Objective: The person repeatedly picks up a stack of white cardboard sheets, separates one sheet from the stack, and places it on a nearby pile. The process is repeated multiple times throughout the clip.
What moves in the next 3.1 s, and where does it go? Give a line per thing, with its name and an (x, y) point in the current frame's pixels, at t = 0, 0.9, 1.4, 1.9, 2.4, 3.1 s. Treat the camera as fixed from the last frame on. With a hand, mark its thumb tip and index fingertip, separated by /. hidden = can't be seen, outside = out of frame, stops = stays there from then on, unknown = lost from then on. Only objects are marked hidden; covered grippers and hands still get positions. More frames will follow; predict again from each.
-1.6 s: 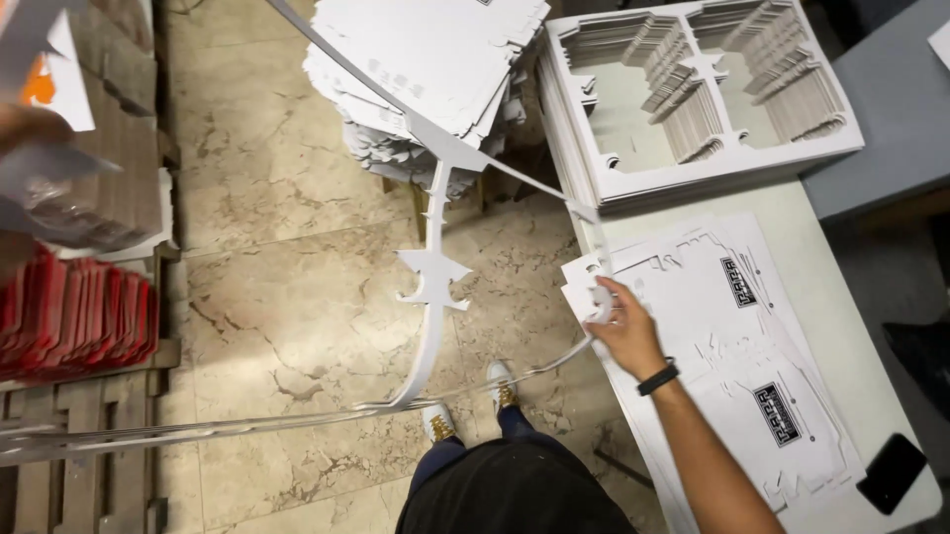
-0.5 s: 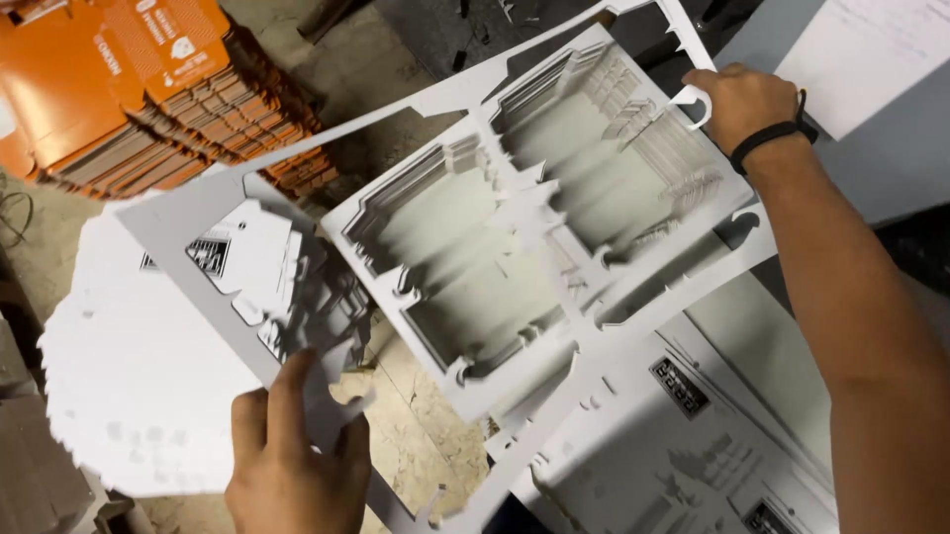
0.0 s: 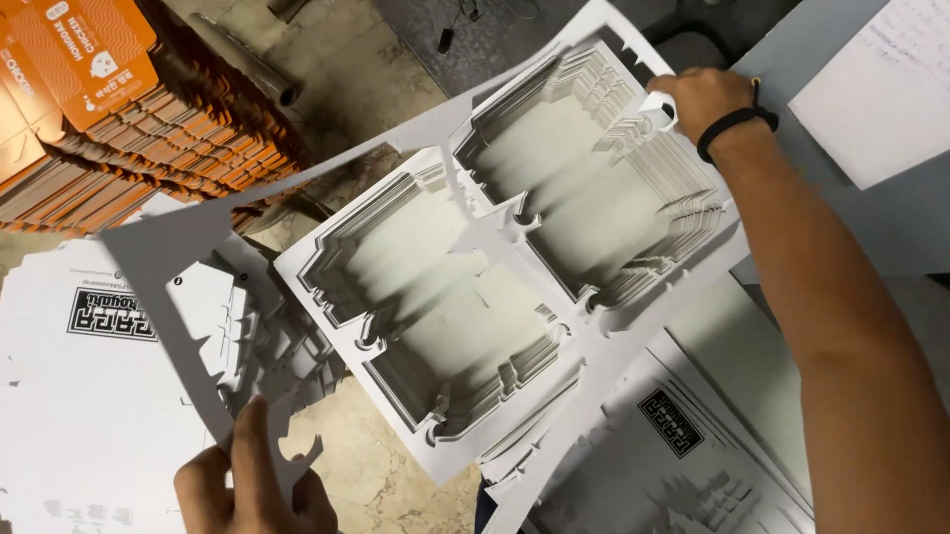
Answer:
white die-cut cardboard frame: (490, 233) (503, 225) (516, 223) (512, 224) (512, 223) (498, 226)
left hand: (280, 498)/(261, 405) (362, 396)/(329, 346) (379, 365)/(345, 326) (380, 354)/(340, 322) (356, 356)/(352, 322) (369, 355)/(356, 323)
right hand: (684, 120)/(655, 98) (667, 142)/(634, 101) (667, 145)/(643, 100) (662, 143)/(635, 97) (668, 134)/(636, 93) (543, 165)/(532, 127)

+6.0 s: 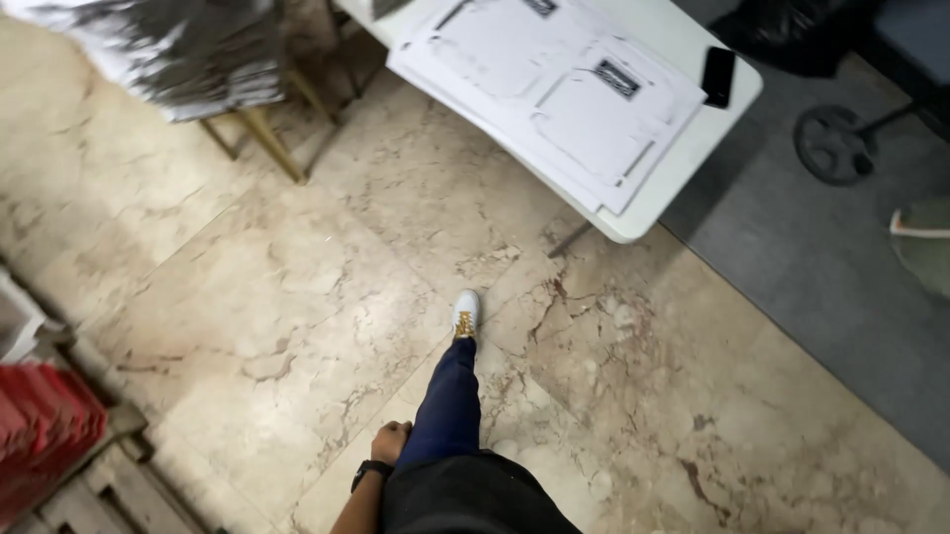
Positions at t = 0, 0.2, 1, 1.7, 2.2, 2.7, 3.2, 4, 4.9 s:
bunch of white die-cut cardboard frames: (542, 82) (542, 82) (557, 66) (562, 49) (568, 36) (578, 12) (601, 35) (572, 55) (627, 47)
left hand: (411, 420)/(412, 437) (407, 371)/(410, 377) (462, 10)/outside outside outside outside outside outside outside

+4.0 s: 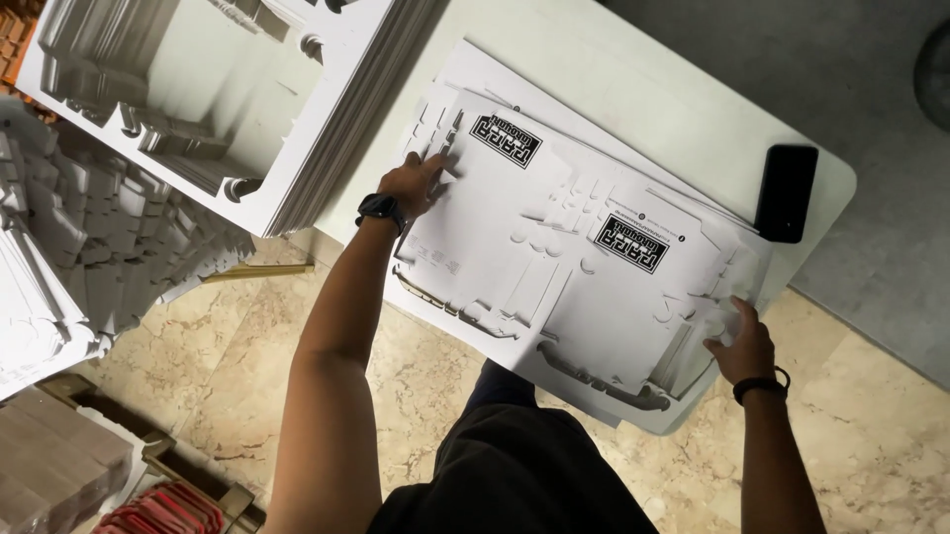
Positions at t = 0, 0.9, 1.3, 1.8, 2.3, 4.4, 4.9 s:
bunch of white die-cut cardboard frames: (567, 223) (633, 316) (628, 295) (552, 239) (560, 241) outside outside
left hand: (447, 186)/(452, 161) (338, 175)/(380, 148) (365, 175)/(406, 162) (413, 208)/(434, 167) (411, 206)/(421, 174) outside outside
right hand: (705, 342)/(734, 299) (744, 382)/(766, 347) (682, 336)/(701, 299) (680, 327)/(703, 297) (697, 338)/(718, 302) unknown

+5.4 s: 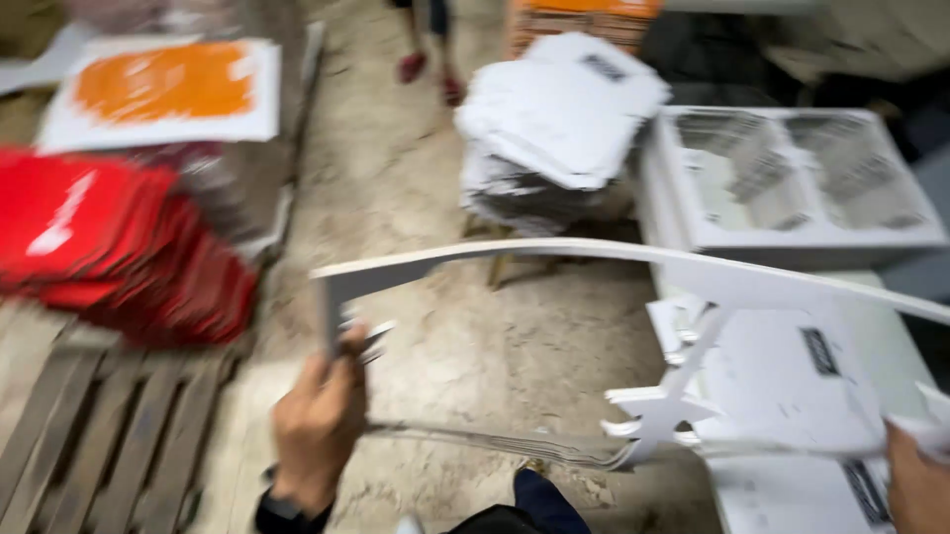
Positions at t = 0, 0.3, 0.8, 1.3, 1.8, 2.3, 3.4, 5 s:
bunch of white die-cut cardboard frames: (661, 408) (815, 307) (866, 128) (889, 26) (842, 96) (819, 129) (793, 156) (778, 165)
left hand: (353, 351)/(362, 330) (512, 244)/(525, 213) (645, 88)/(666, 51) outside (736, 77)/(750, 33) (734, 111)/(744, 87) (713, 157)/(701, 130) (553, 353)/(540, 351)
right hand: (908, 464)/(901, 423) outside outside outside outside (919, 171)/(882, 154) (887, 184)/(873, 158) unknown

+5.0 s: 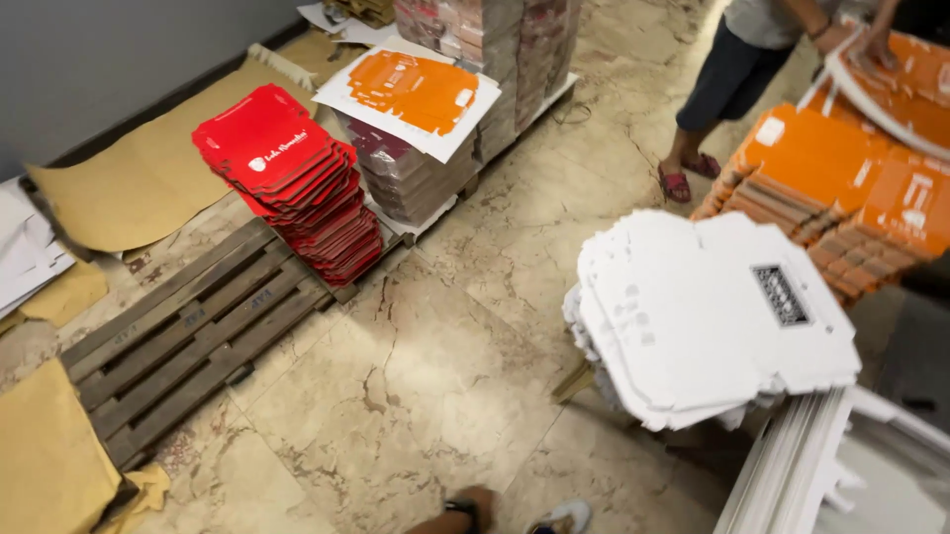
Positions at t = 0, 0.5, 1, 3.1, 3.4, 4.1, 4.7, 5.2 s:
left hand: (508, 532)/(503, 515) outside outside outside outside/(802, 519) outside outside outside

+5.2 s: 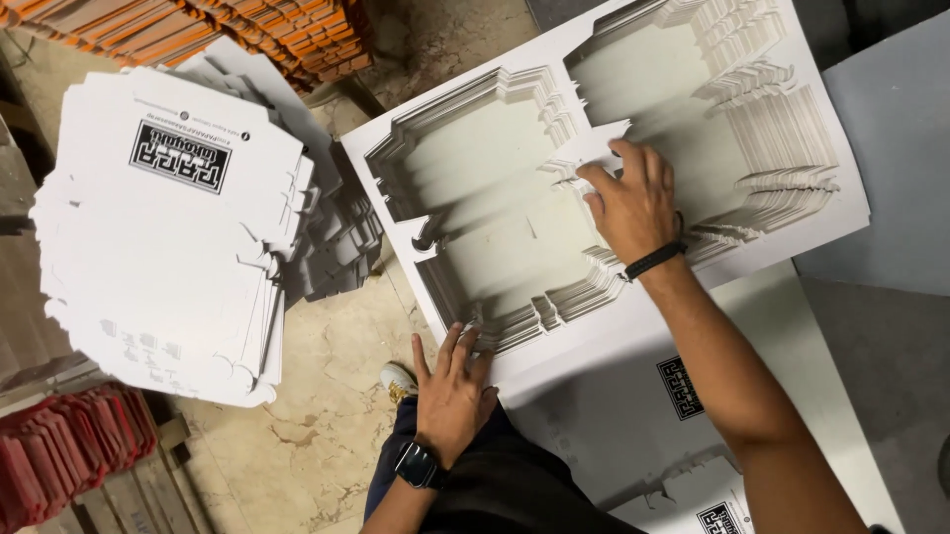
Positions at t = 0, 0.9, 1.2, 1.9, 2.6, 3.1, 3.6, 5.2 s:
white die-cut cardboard frame: (594, 151) (557, 163) (556, 177) (551, 253) stops
white box blanks with black logo: (690, 504) (690, 504) (690, 504) (690, 504) outside outside outside (56, 338)
left hand: (492, 391)/(489, 348) (482, 370)/(484, 360) (482, 381)/(480, 364) (373, 509)/(367, 496) outside outside outside unknown
right hand: (594, 199)/(586, 177) (586, 177)/(584, 175) (594, 208)/(585, 179) outside outside unknown

